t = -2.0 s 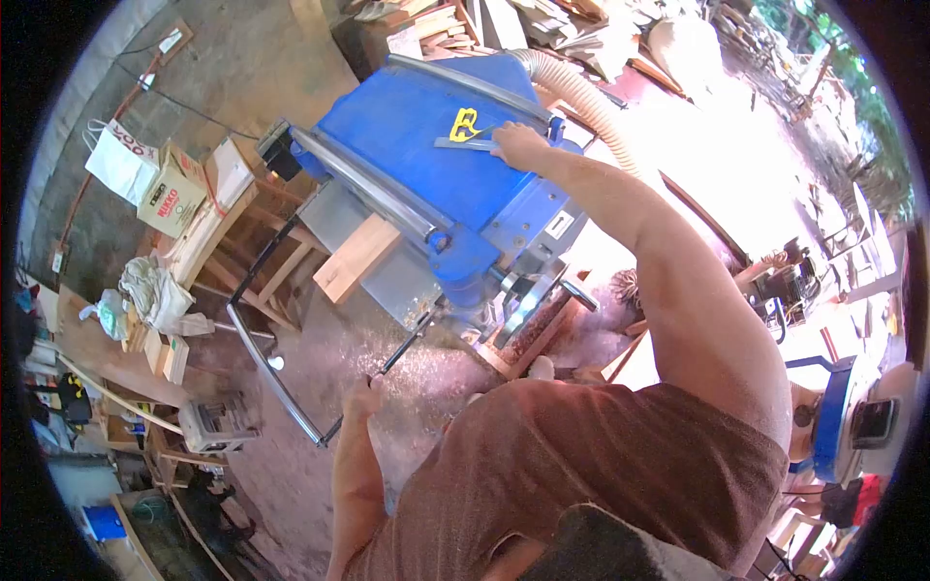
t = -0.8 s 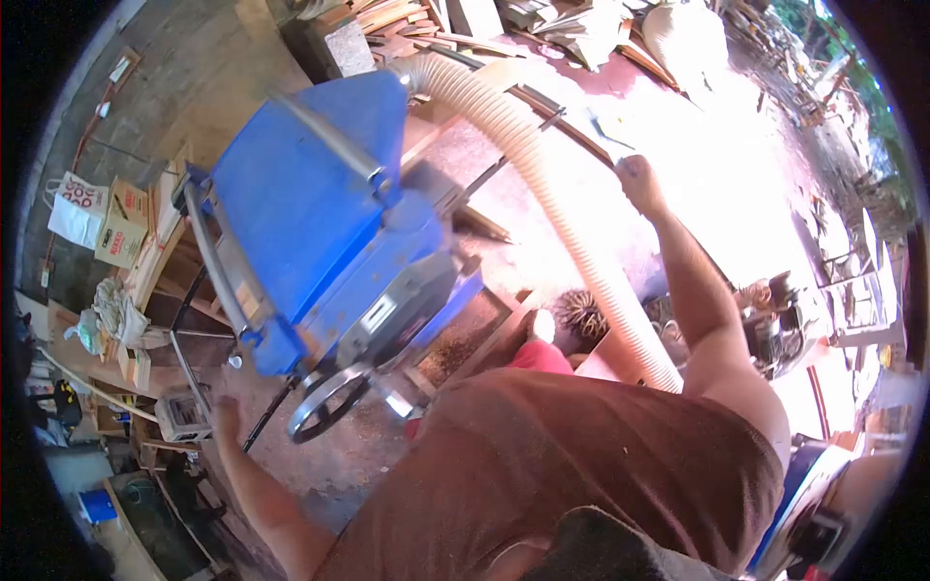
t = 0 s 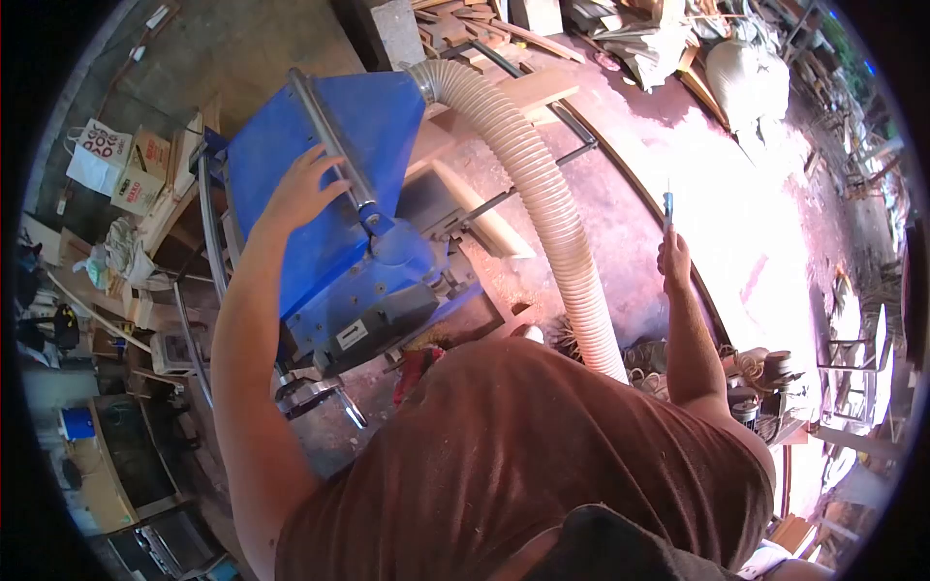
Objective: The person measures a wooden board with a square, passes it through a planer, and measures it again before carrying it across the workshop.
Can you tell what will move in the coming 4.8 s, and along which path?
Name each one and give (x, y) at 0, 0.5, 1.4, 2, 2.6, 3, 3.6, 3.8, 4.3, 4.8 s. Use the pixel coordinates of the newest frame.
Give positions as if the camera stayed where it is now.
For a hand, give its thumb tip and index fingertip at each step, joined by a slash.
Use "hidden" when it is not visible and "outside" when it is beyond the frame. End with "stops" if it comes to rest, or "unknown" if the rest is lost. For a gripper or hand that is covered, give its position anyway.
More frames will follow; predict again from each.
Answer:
yellow combination square: (668, 212) (656, 164) (591, 101) (591, 98) (599, 96) (608, 90) (588, 90) (593, 89) (652, 112) (793, 150)
long wooden board: (433, 141) (433, 141) (514, 92) (517, 94) (529, 88) (536, 80) (538, 81) (539, 80) (580, 81) (755, 75)
left hand: (343, 179)/(337, 155) (397, 143)/(384, 125) (380, 136)/(354, 126) (378, 136)/(352, 127) (380, 137)/(352, 125) (378, 138)/(352, 126) (376, 139)/(351, 128) (375, 138)/(351, 127) (374, 136)/(350, 126) (483, 100)/(477, 66)
right hand: (669, 221)/(663, 236) (650, 176)/(647, 193) (567, 87)/(566, 95) (562, 85)/(563, 91) (568, 79)/(571, 86) (577, 74)/(581, 81) (562, 70)/(562, 78) (567, 70)/(568, 80) (637, 85)/(630, 91) (793, 135)/(783, 125)

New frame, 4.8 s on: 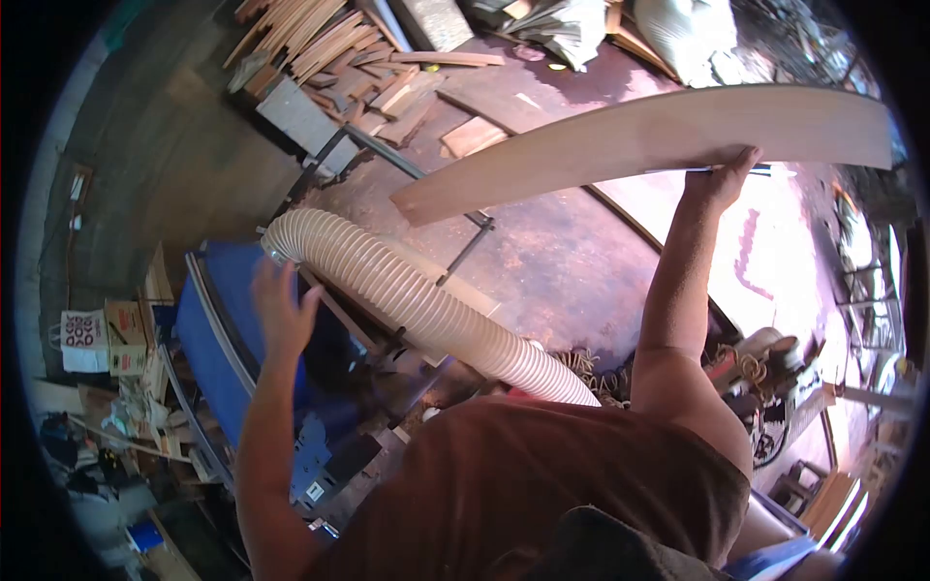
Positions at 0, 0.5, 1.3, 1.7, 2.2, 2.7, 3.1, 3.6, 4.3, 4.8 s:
yellow combination square: (760, 170) hidden (726, 269) (737, 265) (752, 319) (754, 376) (719, 373) (648, 355) (652, 337) (644, 343)
long wooden board: (654, 134) (794, 227) (599, 223) (621, 242) (620, 286) (647, 369) (576, 343) (519, 404) (533, 408) (519, 408)
left hand: (316, 287)/(291, 254) (745, 210)/(706, 163) (523, 251)/(553, 302) (526, 294)/(549, 303) (506, 394)/(527, 315) (479, 498)/(507, 371) (443, 485)/(481, 341) (447, 518)/(444, 268) (505, 438)/(544, 389) (494, 438)/(523, 382)

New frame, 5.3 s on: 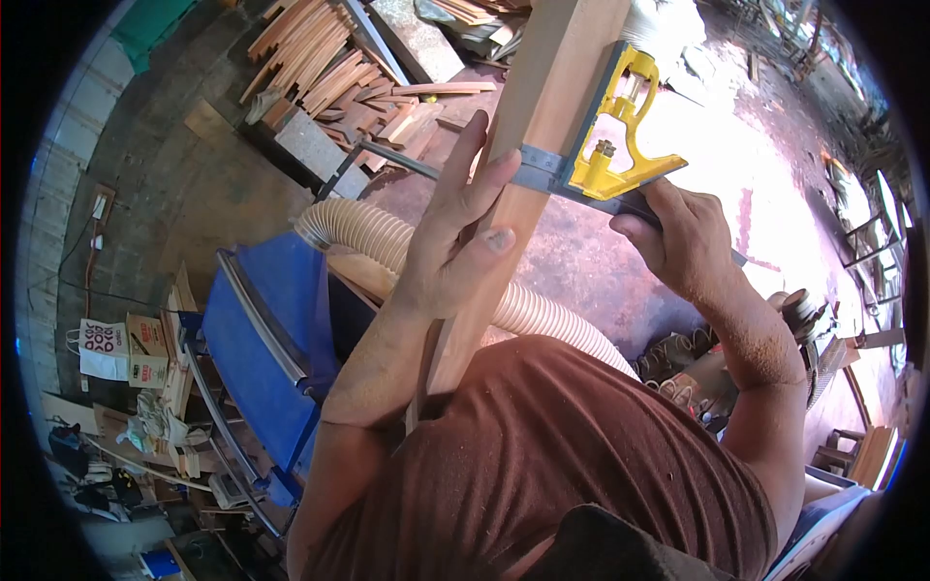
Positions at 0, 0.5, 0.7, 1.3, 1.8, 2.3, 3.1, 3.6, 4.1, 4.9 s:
yellow combination square: (604, 168) (600, 165) (597, 166) (612, 157) (609, 217) (555, 256) (532, 290) (519, 289) (485, 283) (491, 273)
long wooden board: (520, 182) (507, 183) (500, 187) (511, 198) (491, 218) (469, 280) (424, 299) (424, 299) (426, 299) (403, 293)
left hand: (505, 228)/(519, 156) (503, 225)/(514, 150) (497, 226)/(506, 154) (498, 222)/(455, 136) (463, 257)/(476, 194) (433, 361)/(418, 292) (420, 394)/(376, 345) (414, 388)/(387, 338) (422, 345)/(414, 297) (416, 343)/(422, 292)
right hand: (608, 227)/(637, 198) (604, 222)/(635, 197) (602, 222)/(630, 195) (614, 219)/(642, 196) (629, 207)/(636, 216) (564, 246)/(566, 261) (548, 284)/(543, 299) (539, 295)/(549, 288) (506, 309)/(508, 289) (501, 307)/(503, 287)

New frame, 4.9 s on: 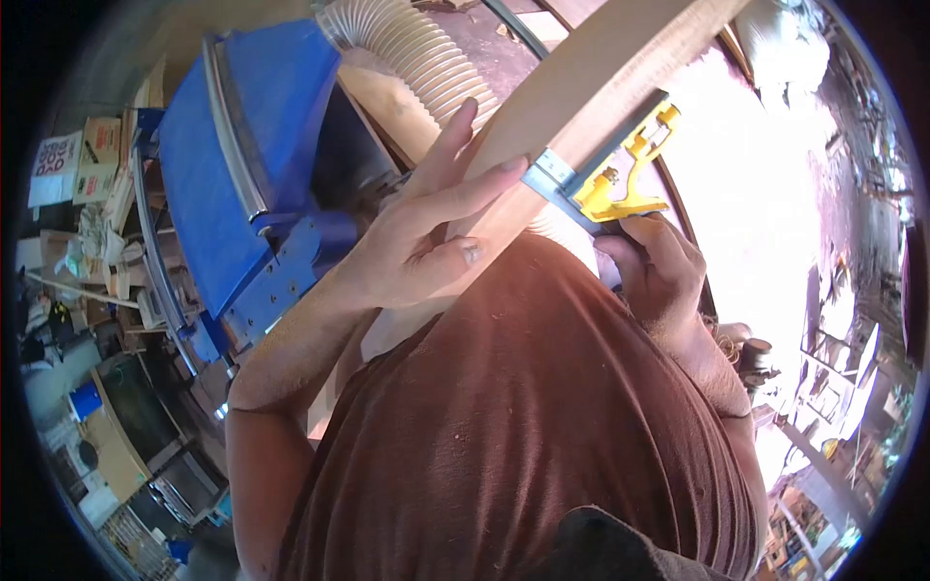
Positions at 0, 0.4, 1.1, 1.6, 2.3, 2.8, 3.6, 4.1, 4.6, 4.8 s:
yellow combination square: (610, 192) (596, 189) (608, 131) (412, 44) (324, 104) (414, 152) (369, 232) (395, 169) (465, 150) (451, 145)
long wooden board: (520, 174) (515, 164) (326, 321) (181, 280) (194, 187) (215, 155) (175, 217) (219, 159) (193, 174) (165, 199)
left hand: (474, 241)/(519, 172) (468, 235)/(506, 161) (394, 302)/(340, 173) (228, 273)/(159, 165) (203, 219)/(183, 153) (206, 202)/(193, 154) (344, 213)/(342, 185) (276, 145)/(248, 95) (224, 180)/(193, 136) (196, 190)/(166, 156)
right hand: (600, 239)/(619, 220) (591, 239)/(610, 214) (561, 175)/(582, 146) (366, 71)/(371, 40) (307, 114)/(308, 109) (455, 155)/(448, 178) (395, 220)/(429, 243) (421, 153)/(441, 186) (495, 139)/(493, 167) (477, 132)/(481, 162)

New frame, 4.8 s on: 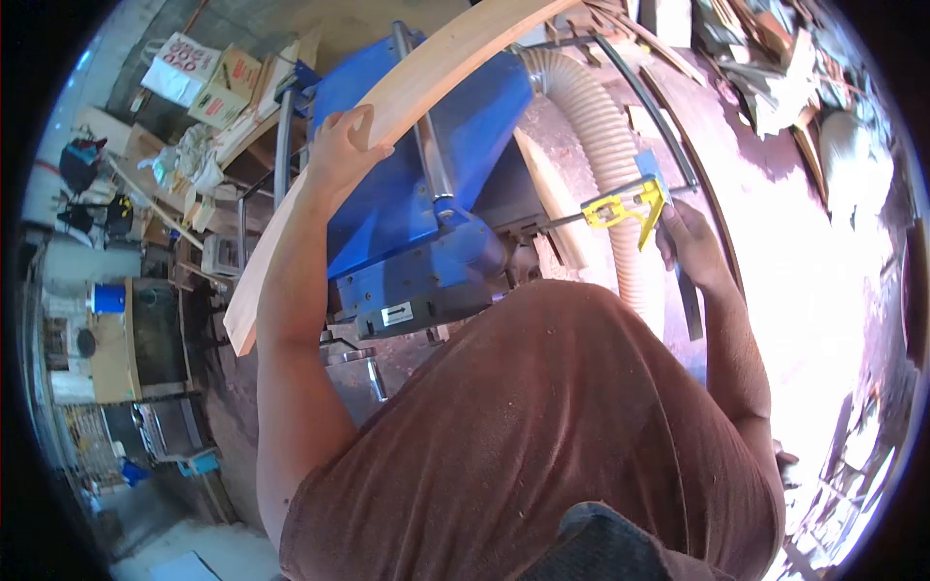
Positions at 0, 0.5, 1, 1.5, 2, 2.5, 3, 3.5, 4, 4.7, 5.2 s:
yellow combination square: (642, 203) (623, 199) (612, 197) (622, 205) (638, 203) (633, 203) (617, 217) (740, 229) (727, 261) (756, 298) (761, 299)
long wooden board: (353, 138) (327, 153) (329, 154) (336, 155) (294, 179) (293, 178) (314, 154) stops
left hand: (386, 148)/(367, 102) (364, 146)/(340, 118) (364, 143)/(331, 114) (365, 147)/(336, 117) (331, 146)/(296, 126) (325, 152)/(293, 134) (588, 189)/(620, 172) (759, 198)/(721, 182) (751, 254)/(727, 230) (769, 302)/(743, 293) (777, 306)/(742, 292)
right hand: (666, 200)/(658, 223) (648, 196)/(642, 223) (640, 194)/(630, 221) (649, 204)/(639, 228) (665, 202)/(658, 225) (658, 198)/(650, 224) (648, 209)/(635, 241) (750, 208)/(726, 183) (748, 258)/(738, 247) (771, 314)/(755, 291) (776, 311)/(759, 295)

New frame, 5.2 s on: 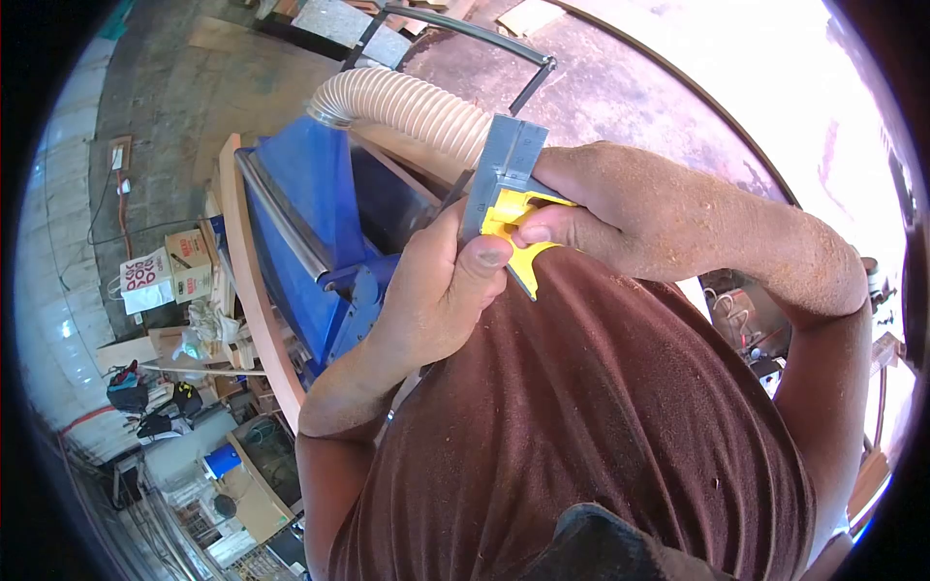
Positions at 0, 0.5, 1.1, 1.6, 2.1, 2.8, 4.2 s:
yellow combination square: (509, 218) (492, 184) (232, 158) (281, 241) (282, 338) (286, 393) (301, 408)
long wooden board: (246, 283) (246, 283) (246, 283) (267, 334) (279, 356) (289, 400) (287, 405)
left hand: (501, 229)/(509, 211) (482, 184)/(497, 183) (209, 179)/(251, 170) (276, 331)/(243, 324) (257, 353)/(252, 330) (250, 401)/(267, 385) (281, 420)/(269, 402)
right hand: (527, 224)/(529, 201) (510, 195)/(526, 167) (353, 198)/(343, 179) (322, 270)/(311, 248) (319, 330)/(287, 314) (319, 401)/(290, 386) (310, 428)/(291, 418)

